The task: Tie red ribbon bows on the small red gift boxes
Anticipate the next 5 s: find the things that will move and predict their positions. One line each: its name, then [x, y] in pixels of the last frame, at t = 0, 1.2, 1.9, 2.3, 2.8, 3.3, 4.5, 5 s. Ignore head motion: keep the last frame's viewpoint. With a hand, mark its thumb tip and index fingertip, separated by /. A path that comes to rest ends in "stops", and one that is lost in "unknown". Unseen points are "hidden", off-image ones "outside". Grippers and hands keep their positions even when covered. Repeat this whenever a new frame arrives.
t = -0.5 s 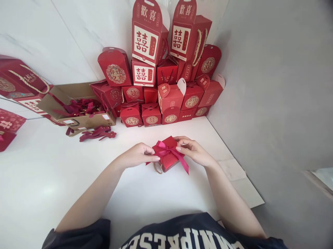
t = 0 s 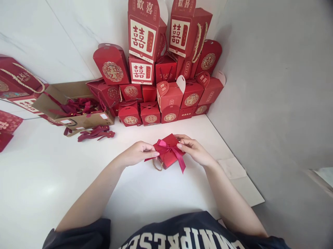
left hand: [160, 154]/[155, 161] [174, 147]/[172, 146] [162, 142]/[165, 140] [161, 146]/[161, 146] [161, 140]/[162, 144] [161, 138]/[164, 140] [169, 159]/[160, 149] [168, 157]/[158, 149]
right hand: [178, 144]/[182, 152] [174, 136]/[177, 145] [186, 134]/[180, 137] [164, 163]/[163, 160] [156, 165]/[154, 162] [172, 171]/[169, 172] [176, 144]/[180, 152] [176, 143]/[181, 151]

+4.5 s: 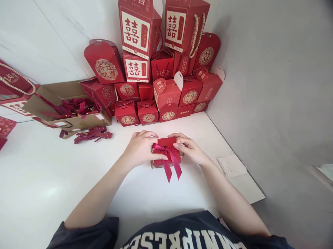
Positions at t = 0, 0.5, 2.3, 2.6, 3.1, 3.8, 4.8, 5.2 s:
small red gift box with ribbon bow and gold cord: [166, 152] [166, 152] hidden outside stops
small red gift box with red cord: [127, 113] [127, 113] [127, 113] [127, 113] [126, 119] [164, 154] [156, 150] [157, 150]
right hand: [175, 144]/[180, 152] [175, 143]/[180, 151] [183, 133]/[182, 136] [181, 134]/[181, 137] [179, 135]/[179, 138] [168, 166]/[163, 161] [169, 162]/[168, 155] [169, 161]/[168, 154]

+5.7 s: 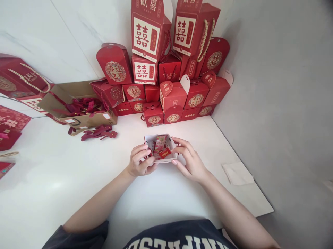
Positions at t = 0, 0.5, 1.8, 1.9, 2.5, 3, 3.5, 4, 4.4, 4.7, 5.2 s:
left hand: [158, 162]/[155, 159] [157, 162]/[156, 166] [156, 160]/[158, 160] [156, 160]/[157, 159] [154, 149]/[150, 132] [151, 146]/[151, 133] [154, 154]/[147, 132] [155, 154]/[148, 133] [155, 154]/[148, 134] [146, 154]/[145, 136] [145, 149]/[147, 140]
right hand: [173, 161]/[172, 152] [174, 162]/[172, 155] [167, 156]/[161, 148] [165, 154]/[160, 143] [164, 150]/[160, 137] [164, 151]/[162, 139] [163, 152]/[161, 142] [162, 152]/[162, 142] [162, 152]/[162, 143] [165, 150]/[164, 140] [161, 157]/[160, 147]

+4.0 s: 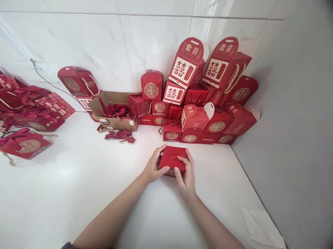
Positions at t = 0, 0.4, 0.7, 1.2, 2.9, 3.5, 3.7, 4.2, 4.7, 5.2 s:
small red gift box with red cord: [173, 160] [172, 162] [170, 160] [169, 162] [163, 167] [164, 173] stops
red satin ribbon: hidden hidden hidden hidden [120, 108] [161, 165] [165, 177] [248, 165] [167, 207] [189, 192]
left hand: [169, 167]/[166, 145] [169, 168]/[166, 146] [162, 165]/[164, 148] [160, 159]/[164, 151] [122, 98]/[121, 97] [156, 166]/[165, 127] [163, 167]/[175, 149] [164, 168]/[155, 178] [160, 155]/[169, 135] [169, 166]/[179, 138]
right hand: [176, 167]/[178, 157] [177, 168]/[178, 158] [180, 166]/[181, 156] [175, 172]/[175, 162] [170, 175]/[168, 164] [176, 157]/[171, 146] [172, 166]/[159, 164] [281, 161]/[270, 168] [232, 217]/[206, 195] [188, 153]/[189, 164]

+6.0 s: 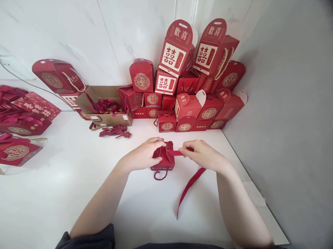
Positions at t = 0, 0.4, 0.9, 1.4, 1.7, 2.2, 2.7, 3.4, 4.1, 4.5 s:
red satin ribbon: [198, 173] [198, 173] [198, 173] [198, 172] [198, 172] [190, 187] [188, 190] [186, 194] [173, 158] [175, 159]
left hand: [161, 158]/[168, 147] [164, 156]/[169, 145] [166, 155]/[170, 146] [161, 145]/[162, 150] [155, 141]/[157, 145] [148, 151]/[153, 136] [146, 150]/[153, 145] [150, 143]/[147, 149] [139, 143]/[139, 140] [155, 153]/[145, 154]
right hand: [182, 149]/[192, 158] [183, 146]/[192, 156] [181, 146]/[189, 156] [178, 143]/[178, 149] [167, 144]/[165, 140] [160, 142]/[162, 140] [158, 144]/[158, 143] [154, 144]/[154, 143] [177, 144]/[178, 145] [176, 154]/[176, 162]

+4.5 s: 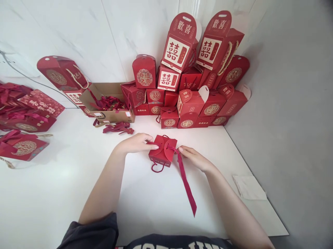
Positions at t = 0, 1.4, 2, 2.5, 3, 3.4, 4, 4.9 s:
red satin ribbon: [178, 154] [174, 149] [167, 150] [169, 149] [168, 149] [170, 147] [182, 132] [181, 135]
left hand: [158, 148]/[148, 149] [148, 151]/[151, 157] [161, 121]/[162, 109] [164, 125]/[165, 111] [146, 118]/[146, 105] [146, 114]/[148, 106] [182, 128]/[177, 129] [186, 132]/[178, 132]
right hand: [179, 149]/[179, 156] [206, 127]/[204, 126] [208, 122]/[201, 123] [177, 143]/[177, 145] [200, 140]/[199, 143] [217, 127]/[216, 125] [190, 122]/[191, 124] [188, 124]/[187, 127]

